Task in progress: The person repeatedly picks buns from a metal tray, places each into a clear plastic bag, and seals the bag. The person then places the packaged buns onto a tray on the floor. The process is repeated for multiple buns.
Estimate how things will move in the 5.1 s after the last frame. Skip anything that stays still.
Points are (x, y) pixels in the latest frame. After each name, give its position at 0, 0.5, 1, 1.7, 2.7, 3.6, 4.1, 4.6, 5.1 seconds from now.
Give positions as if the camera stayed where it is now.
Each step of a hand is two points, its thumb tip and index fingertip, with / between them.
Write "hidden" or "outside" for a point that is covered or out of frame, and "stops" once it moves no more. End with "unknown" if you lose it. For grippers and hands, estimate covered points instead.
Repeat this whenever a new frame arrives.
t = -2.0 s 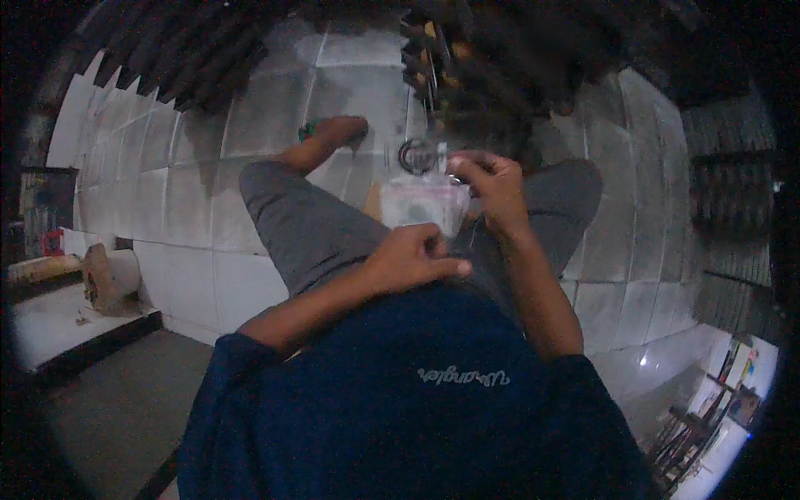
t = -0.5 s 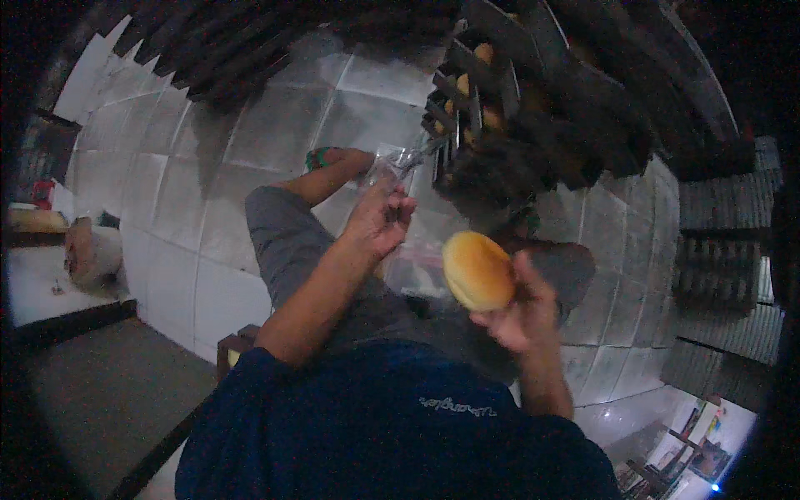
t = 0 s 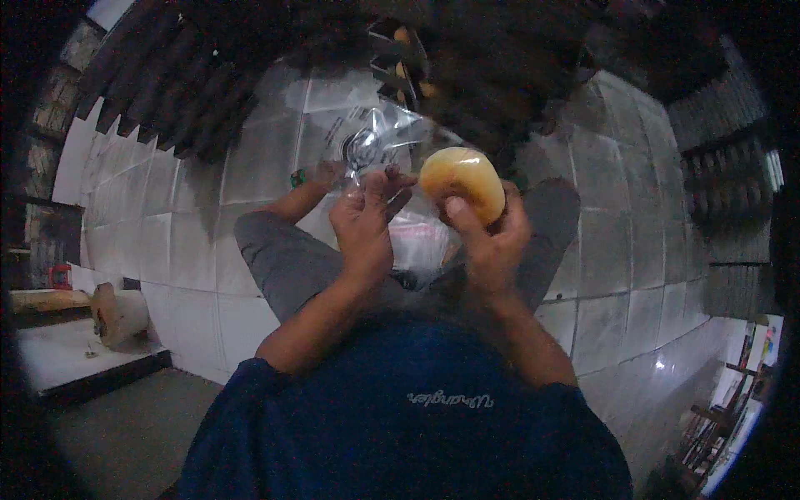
round golden bun: (461, 185) (427, 200) (402, 230) (447, 216) (492, 275) (485, 283) (500, 240) (482, 286) outside
clear plastic bag with logo: (379, 141) (402, 169) (400, 212) (450, 230) (494, 263) (487, 269) (500, 237) (483, 286) outside
left hand: (373, 169)/(395, 173) (428, 228)/(411, 190) (416, 239)/(428, 230) (395, 184)/(465, 191) (491, 222)/(487, 229) (484, 219)/(482, 227) (486, 198)/(481, 210) (461, 288)/(449, 284) (385, 253)/(389, 237)
right hand: (446, 205)/(469, 179) (471, 218)/(448, 194) (430, 236)/(437, 211) (466, 261)/(470, 257) (537, 258)/(534, 252) (538, 259)/(532, 260) (558, 249)/(560, 258) (530, 299)/(533, 296) (607, 19)/outside

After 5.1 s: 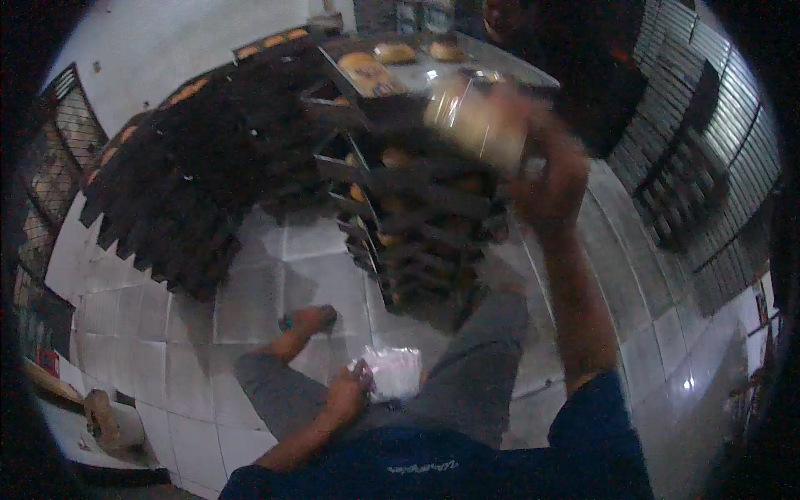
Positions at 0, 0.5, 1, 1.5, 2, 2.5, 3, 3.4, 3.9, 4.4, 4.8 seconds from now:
round golden bun: (478, 121) (418, 68) (418, 68) (418, 68) (418, 68) (418, 68) (418, 68) (418, 68) (528, 121) (607, 275) (574, 316)
round golden bun: (356, 61) (356, 61) (356, 61) (361, 149) (376, 298) (408, 315) (364, 348) (373, 373) (376, 378) (330, 345) (304, 332)
clear plastic bag with logo: (472, 119) (419, 68) (419, 68) (419, 68) (419, 68) (419, 68) (419, 68) (419, 68) (528, 121) (607, 275) (574, 316)
clear plastic bag with logo: hidden (375, 373) (322, 298) (355, 317) (338, 292) (351, 296) (361, 334) (371, 360) (381, 367) (339, 329) (316, 319)
square metal baking tray: (431, 72) (431, 72) (431, 72) (431, 72) (431, 72) (431, 72) (431, 72) (436, 76) (537, 151) (609, 287) (574, 324)
left hand: (369, 383)/(370, 369) (377, 401)/(371, 391) (320, 313)/(322, 311) (345, 317)/(345, 326) (321, 299)/(335, 306) (350, 318)/(368, 314) (345, 345)/(364, 330) (347, 357)/(374, 356) (348, 362)/(383, 362) (305, 316)/(342, 325) (301, 315)/(304, 308)
right hand: (488, 157)/(492, 120) (385, 385)/(386, 370) (344, 205)/(349, 198) (375, 55)/(379, 56) (391, 237)/(398, 220) (402, 322)/(410, 308) (374, 368)/(372, 339) (408, 72)/(392, 106) (614, 277)/(595, 263) (609, 379)/(606, 374) (582, 369)/(574, 367)

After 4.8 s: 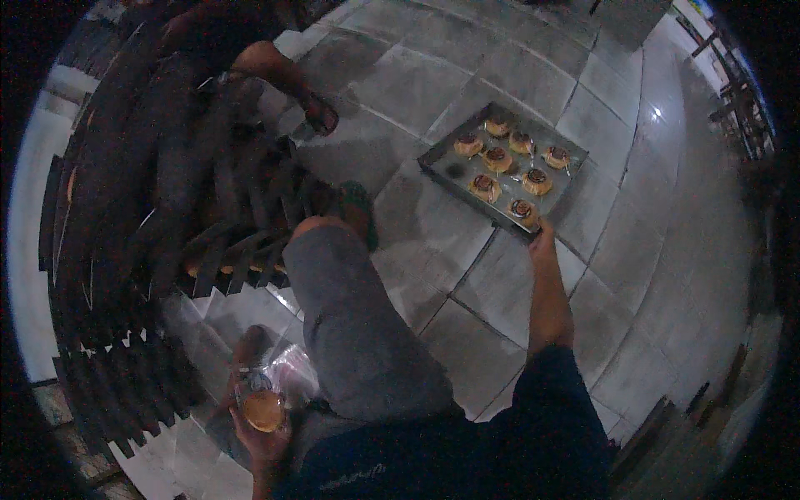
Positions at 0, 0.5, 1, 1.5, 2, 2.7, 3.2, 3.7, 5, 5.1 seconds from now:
round golden bun: (498, 159) (506, 222) stops
round golden bun: (262, 410) (228, 419) (222, 406) (252, 385) (333, 365) (310, 372) (401, 353) (395, 347) (497, 207) (491, 211)
clear plastic bag with logo: (498, 159) (506, 222) stops
clear plastic bag with logo: (259, 395) (225, 407) (221, 396) (253, 364) (338, 358) (324, 367) (392, 334) (394, 336) (498, 204) (492, 209)
square metal baking tray: (502, 167) (528, 190) stops
left hand: (245, 410)/(247, 390) (200, 416)/(218, 400) (192, 404)/(211, 387) (259, 421)/(261, 388) (291, 380)/(328, 351) (281, 386)/(307, 354) (338, 373)/(352, 350) (341, 346)/(345, 344) (333, 390)/(331, 383) (335, 392)/(333, 384)
right hand: (542, 212)/(532, 213) (431, 236)/(449, 220) (353, 288)/(359, 285) (261, 396)/(256, 382) (329, 410)/(322, 402) (342, 459)/(337, 447) (399, 376)/(399, 345) (398, 318)/(401, 317) (501, 224)/(506, 201) (498, 218)/(502, 195)

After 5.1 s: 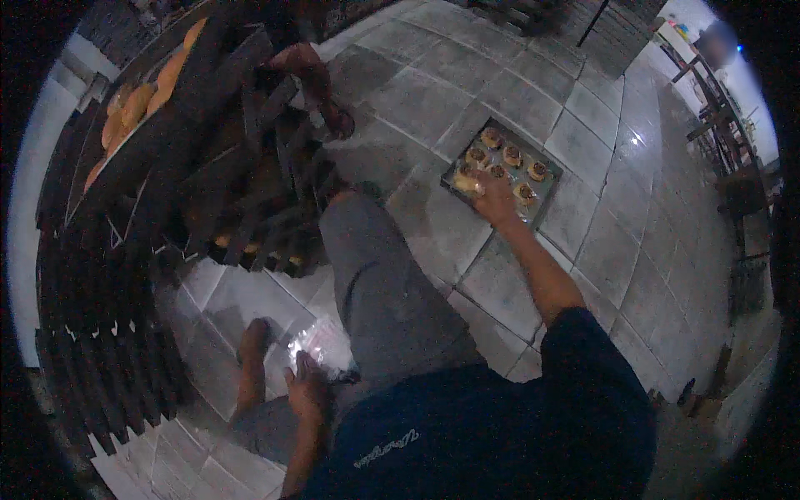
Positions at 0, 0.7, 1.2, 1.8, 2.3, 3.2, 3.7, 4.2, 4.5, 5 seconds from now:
round golden bun: hidden hidden hidden (94, 103) (251, 334) (279, 316) (274, 362) (279, 361) (286, 337) (285, 330)
clear plastic bag with logo: hidden (260, 320) (262, 358) (244, 356) (230, 341) (234, 344) (253, 370) (271, 359) (290, 342) (286, 352)
left hand: (311, 376)/(309, 367) (263, 353)/(280, 336) (259, 356)/(270, 357) (237, 359)/(243, 351) (209, 371)/(232, 338) (235, 367)/(247, 336) (238, 392)/(248, 353) (247, 374)/(275, 341) (290, 354)/(316, 356) (239, 354)/(278, 310)
right hand: (474, 183)/(476, 162) (278, 330)/(279, 327) (125, 100)/(164, 83) (92, 108)/(99, 102) (248, 343)/(250, 291) (290, 302)/(280, 296) (290, 385)/(270, 349) (288, 367)/(276, 348) (293, 328)/(293, 319) (308, 374)/(303, 355)

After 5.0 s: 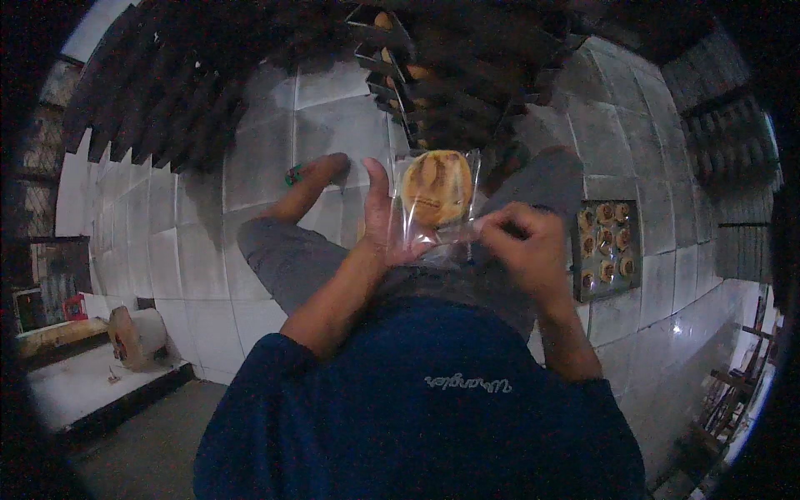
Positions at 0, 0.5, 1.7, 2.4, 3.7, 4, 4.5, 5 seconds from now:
round golden bun: (438, 187) (436, 185) (528, 206) (490, 229) hidden hidden hidden hidden
round golden bun: hidden hidden hidden hidden hidden hidden (443, 193) (443, 155)
clear plastic bag with logo: (435, 204) (435, 194) (526, 198) (487, 228) hidden hidden hidden hidden
clear plastic bag with logo: hidden hidden hidden hidden (339, 179) (366, 187) (322, 162) (357, 128)
left hand: (369, 165)/(448, 168) (409, 159)/(448, 164) (478, 191)/(474, 192) (451, 247)/(444, 234) (341, 189)/(341, 188) (355, 189)/(356, 193) (326, 168)/(337, 179) (360, 156)/(383, 151)
right hand: (458, 239)/(463, 220) (451, 342)/(444, 311) (564, 230)/(564, 236) (481, 242)/(492, 211) outside outside (455, 154)/(436, 163) (438, 162)/(449, 150)

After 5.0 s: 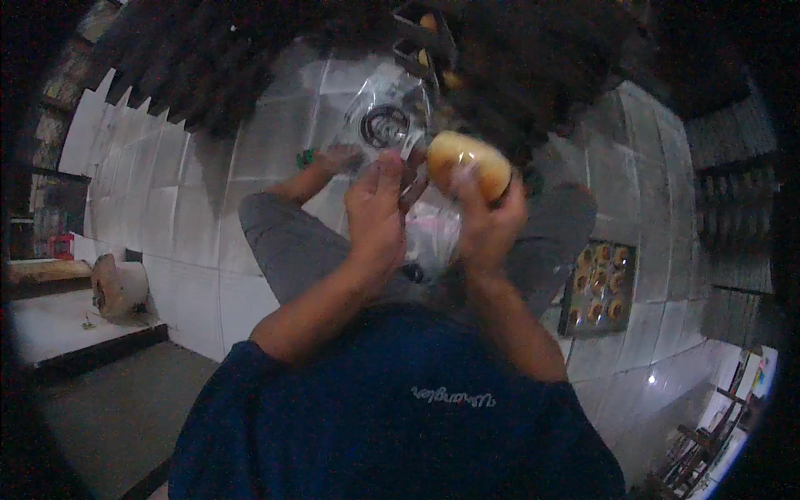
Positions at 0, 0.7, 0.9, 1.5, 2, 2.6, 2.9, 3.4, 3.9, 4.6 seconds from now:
round golden bun: (469, 167) (390, 200) (395, 200) (453, 192) (465, 215) (530, 274) (515, 263) (521, 249) (492, 296) (646, 7)
clear plastic bag with logo: (390, 122) (384, 188) (390, 195) (445, 205) (459, 233) (524, 275) (519, 252) (524, 243) (495, 290) outside
left hand: (388, 151)/(410, 151) (341, 182)/(396, 167) (361, 179)/(404, 179) (379, 204)/(424, 247) (424, 184)/(486, 197) (484, 219)/(531, 244) (501, 220)/(498, 222) (502, 204)/(498, 206) (456, 296)/(447, 296) (395, 244)/(406, 219)
right hand: (463, 173)/(475, 163) (372, 236)/(391, 181) (404, 226)/(411, 190) (456, 211)/(463, 206) (432, 286)/(440, 274) (530, 295)/(551, 255) (551, 251)/(546, 249) (565, 231)/(557, 233) (509, 324)/(507, 329) (642, 30)/(657, 8)

